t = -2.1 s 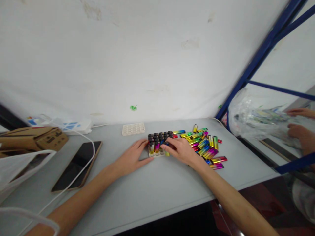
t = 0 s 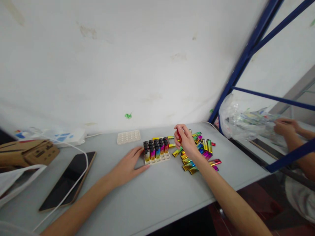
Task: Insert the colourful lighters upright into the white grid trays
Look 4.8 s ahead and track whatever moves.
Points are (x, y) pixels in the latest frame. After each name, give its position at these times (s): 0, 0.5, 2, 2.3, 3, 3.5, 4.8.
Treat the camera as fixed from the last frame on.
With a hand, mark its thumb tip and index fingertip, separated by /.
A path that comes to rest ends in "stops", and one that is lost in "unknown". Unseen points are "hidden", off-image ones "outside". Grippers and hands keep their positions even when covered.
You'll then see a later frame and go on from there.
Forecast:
red and gold lighter: (179, 136) (172, 145) (163, 153) stops
silver and gold lighter: hidden hidden (174, 146) (174, 145) (179, 138) (178, 139) (167, 152)
right hand: (177, 127)/(175, 130) (171, 134)/(174, 149) (175, 136)/(178, 143) (174, 146)/(174, 146) (181, 129)/(178, 136) (172, 136)/(180, 146) (167, 152)/(173, 155)

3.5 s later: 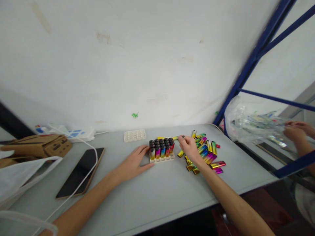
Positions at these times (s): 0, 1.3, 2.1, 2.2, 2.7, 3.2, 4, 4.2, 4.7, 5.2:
white grid tray holding many lighters: (162, 157) hidden (163, 158) (162, 158) (162, 157) (162, 158) (163, 159) (156, 161) stops
silver and gold lighter: (183, 139) (172, 151) stops
blue and gold lighter: (176, 138) (176, 138) (179, 138) (178, 135) (187, 135) (179, 140) (168, 149) (158, 156) (156, 155) (153, 155)
right hand: (177, 135)/(184, 146) (172, 151)/(177, 155) (178, 140)/(177, 138) (179, 137)/(177, 137) (189, 126)/(185, 131) unknown

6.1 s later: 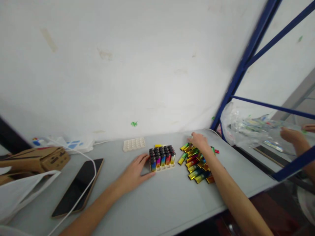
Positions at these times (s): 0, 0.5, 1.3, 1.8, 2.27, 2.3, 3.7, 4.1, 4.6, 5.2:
white grid tray holding many lighters: (163, 167) (162, 167) (163, 167) (160, 169) (157, 170) (157, 169) (163, 167) stops
silver and gold lighter: (192, 136) (183, 134) (178, 144) (169, 165) (161, 165) stops
green and gold lighter: hidden hidden hidden (183, 146) (183, 146) (183, 146) (183, 139) (179, 140) (180, 142) (178, 148)
right hand: (190, 139)/(192, 137) (180, 133)/(180, 132) (174, 143)/(177, 151) (162, 163)/(171, 166) (156, 165)/(163, 168) (156, 166)/(163, 167) (178, 141)/(178, 136) (177, 141)/(178, 130) (177, 140)/(179, 149) (173, 146)/(173, 150)

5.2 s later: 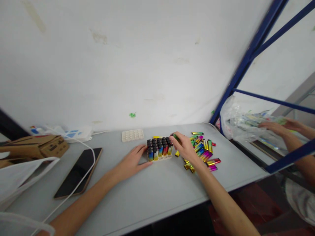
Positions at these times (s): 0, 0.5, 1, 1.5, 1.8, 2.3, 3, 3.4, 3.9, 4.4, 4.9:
green and gold lighter: (175, 140) (165, 154) (165, 153) (161, 154) stops
silver and gold lighter: hidden (181, 140) (181, 140) (181, 140) (183, 138) (180, 133) (178, 136) (174, 146) (178, 140) (171, 153) (166, 153)
right hand: (170, 138)/(171, 142) (160, 155)/(166, 158) (160, 154)/(166, 159) (167, 150)/(175, 157) (178, 139)/(182, 136) (178, 135)/(178, 129) (174, 137)/(174, 141) (169, 143)/(177, 152) (175, 139)/(176, 146) (166, 156)/(167, 155) (165, 155)/(171, 156)

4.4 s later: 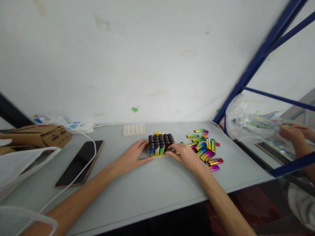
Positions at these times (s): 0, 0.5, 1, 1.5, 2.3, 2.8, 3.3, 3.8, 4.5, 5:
white grid tray holding many lighters: (159, 155) (159, 154) (160, 154) (160, 153) (160, 154) (161, 154) (160, 154) (161, 154) (165, 131) (165, 132)
green and gold lighter: (192, 136) (192, 136) (192, 136) (185, 127) (185, 133) (184, 138) (177, 146) (172, 147) hidden hidden
left hand: (152, 158)/(152, 143) (152, 158)/(151, 143) (152, 157)/(151, 143) (152, 157)/(151, 143) (151, 157)/(151, 143) (151, 157)/(150, 143) (152, 158)/(151, 143) (153, 158)/(151, 143) (163, 133)/(157, 127) (133, 143)/(132, 135)
right hand: (167, 152)/(167, 152) (166, 151)/(172, 153) (191, 134)/(189, 132) (185, 125)/(182, 127) (185, 128)/(180, 134) (183, 130)/(183, 143) (174, 142)/(181, 148) (169, 150)/(178, 154) (185, 136)/(186, 138) (176, 145)/(175, 137)

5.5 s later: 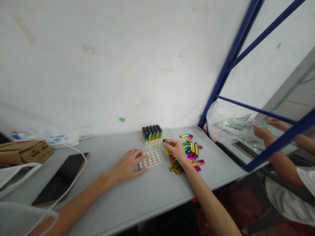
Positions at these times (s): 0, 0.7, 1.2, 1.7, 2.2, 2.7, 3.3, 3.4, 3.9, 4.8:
green and gold lighter: (166, 146) (159, 142) (159, 144) (154, 145) (146, 151) (143, 151) stops
green and gold lighter: (185, 136) (185, 136) (185, 136) (185, 136) (185, 136) (185, 136) (184, 135) (181, 137) (174, 140) (162, 138)
left hand: (145, 168)/(149, 158) (141, 171)/(139, 156) (140, 171)/(139, 158) (141, 172)/(141, 157) stops
right hand: (162, 142)/(163, 143) (154, 140)/(160, 148) (154, 141)/(160, 150) (150, 144)/(153, 149) (142, 153)/(145, 155) (143, 152)/(146, 149) (180, 135)/(182, 133) (177, 137)/(179, 136) (169, 142)/(171, 139) (160, 136)/(159, 136)

